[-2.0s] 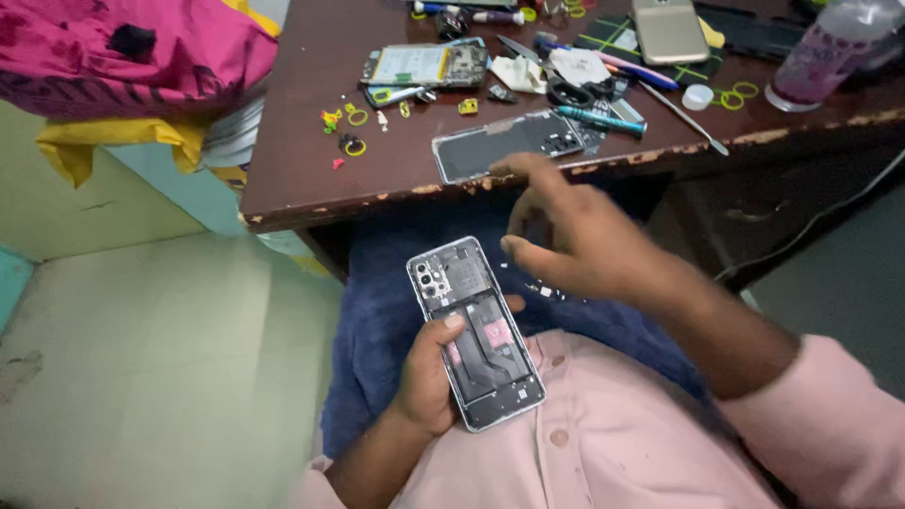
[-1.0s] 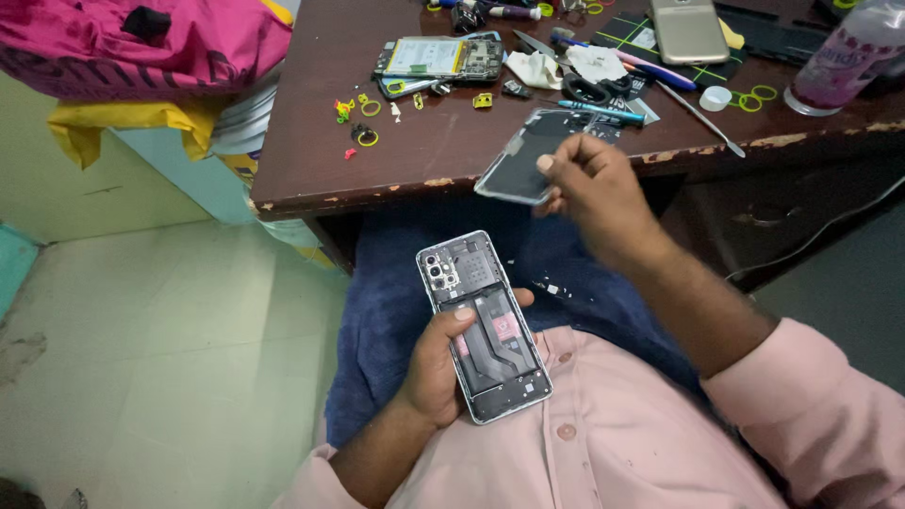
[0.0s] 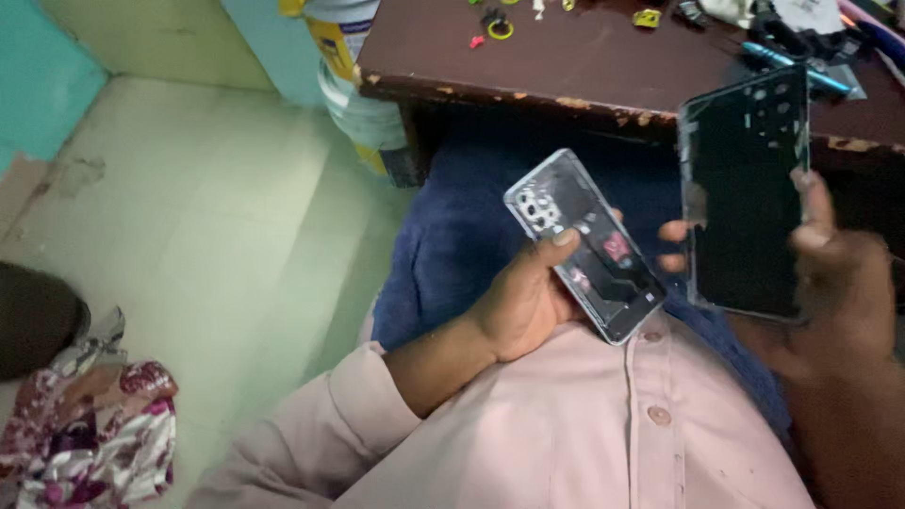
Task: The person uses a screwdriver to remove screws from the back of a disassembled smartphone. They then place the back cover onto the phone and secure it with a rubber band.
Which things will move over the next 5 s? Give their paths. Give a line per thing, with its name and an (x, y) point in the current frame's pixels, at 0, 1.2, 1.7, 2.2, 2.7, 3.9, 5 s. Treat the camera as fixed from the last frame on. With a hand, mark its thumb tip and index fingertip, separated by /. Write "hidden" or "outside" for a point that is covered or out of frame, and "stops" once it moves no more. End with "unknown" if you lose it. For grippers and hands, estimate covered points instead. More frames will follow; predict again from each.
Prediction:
smartphone body with exposed internals: (585, 246) (575, 244) (574, 240) (575, 248) (628, 299) (657, 313) (639, 280)
light blue phone back cover: (744, 195) (582, 242) (575, 239) (575, 247) (628, 299) (662, 311) (642, 281)
left hand: (564, 236)/(607, 222) (503, 206)/(598, 204) (560, 226)/(602, 213) (549, 225)/(578, 210) (578, 229)/(585, 255) (586, 237)/(596, 263) (572, 223)/(579, 242)
right hand: (748, 240)/(742, 169) (577, 321)/(596, 229) (570, 323)/(585, 226) (627, 263)/(608, 245) (673, 281)/(673, 262) (757, 62)/outside (758, 251)/(746, 220)

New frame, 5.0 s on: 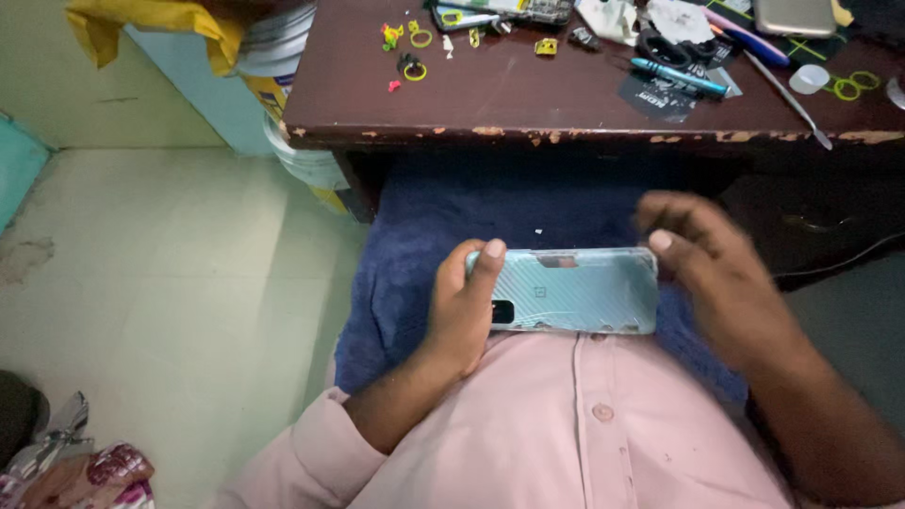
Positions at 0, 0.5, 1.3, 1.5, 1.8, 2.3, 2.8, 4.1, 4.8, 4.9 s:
smartphone body with exposed internals: (566, 290) (561, 275) (483, 291) (442, 295) (433, 276) (442, 288) (442, 295) (508, 298) (484, 286) (483, 287)
light blue phone back cover: (566, 291) (561, 278) (483, 291) (442, 295) (433, 276) (442, 288) (442, 295) hidden (485, 289) (484, 290)
yellow-green rubber band: (416, 71) (416, 71) (416, 71) (416, 71) (416, 71) (439, 129) (464, 194) (499, 291) (499, 241) (496, 241)
left hand: (494, 246)/(508, 262) (487, 253)/(503, 264) (478, 259)/(461, 278) (444, 254)/(457, 264) (401, 234)/(428, 229) (419, 245)/(423, 215) (431, 253)/(419, 207) (495, 306)/(518, 213) (493, 257)/(503, 210) (489, 253)/(498, 208)
right hand: (662, 247)/(650, 219) (637, 270)/(607, 274) (512, 247)/(503, 263) (461, 241)/(458, 256) (400, 104)/(401, 92) (397, 81)/(396, 80) (438, 195)/(433, 201) (557, 367)/(502, 320) (557, 327)/(505, 267) (554, 326)/(500, 258)

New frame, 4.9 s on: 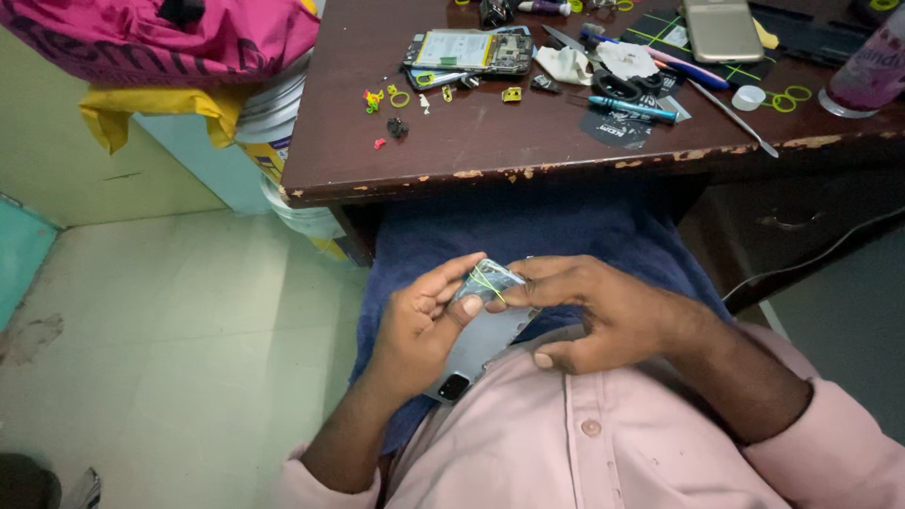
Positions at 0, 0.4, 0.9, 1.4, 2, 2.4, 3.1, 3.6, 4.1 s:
smartphone body with exposed internals: (477, 331) (470, 330) (474, 336) (474, 336) (472, 334) (444, 311) (435, 322) (442, 301) (504, 282)
light blue phone back cover: (478, 334) (472, 332) (476, 337) (474, 337) (472, 336) (444, 311) (435, 322) (441, 302) (501, 283)
yellow-green rubber band: (486, 283) (486, 274) (496, 287) (497, 290) (501, 285) (464, 235) (469, 247) (451, 214) (471, 215)
yellow-green rubber band: (423, 81) (423, 81) (423, 81) (423, 81) (423, 81) hidden hidden hidden (573, 277)
left hand: (479, 299)/(484, 255) (471, 292)/(476, 254) (479, 305)/(485, 265) (478, 301)/(484, 263) (476, 304)/(477, 255) (419, 271)/(415, 236) (426, 280)/(441, 282) (402, 256)/(432, 249) (468, 237)/(498, 241)
right hand: (545, 364)/(489, 304) (530, 360)/(481, 285) (572, 332)/(497, 296) (577, 346)/(494, 299) (518, 327)/(509, 273) (445, 134)/(450, 129) (436, 97)/(436, 88) (489, 269)/(476, 263) (665, 246)/(647, 275)

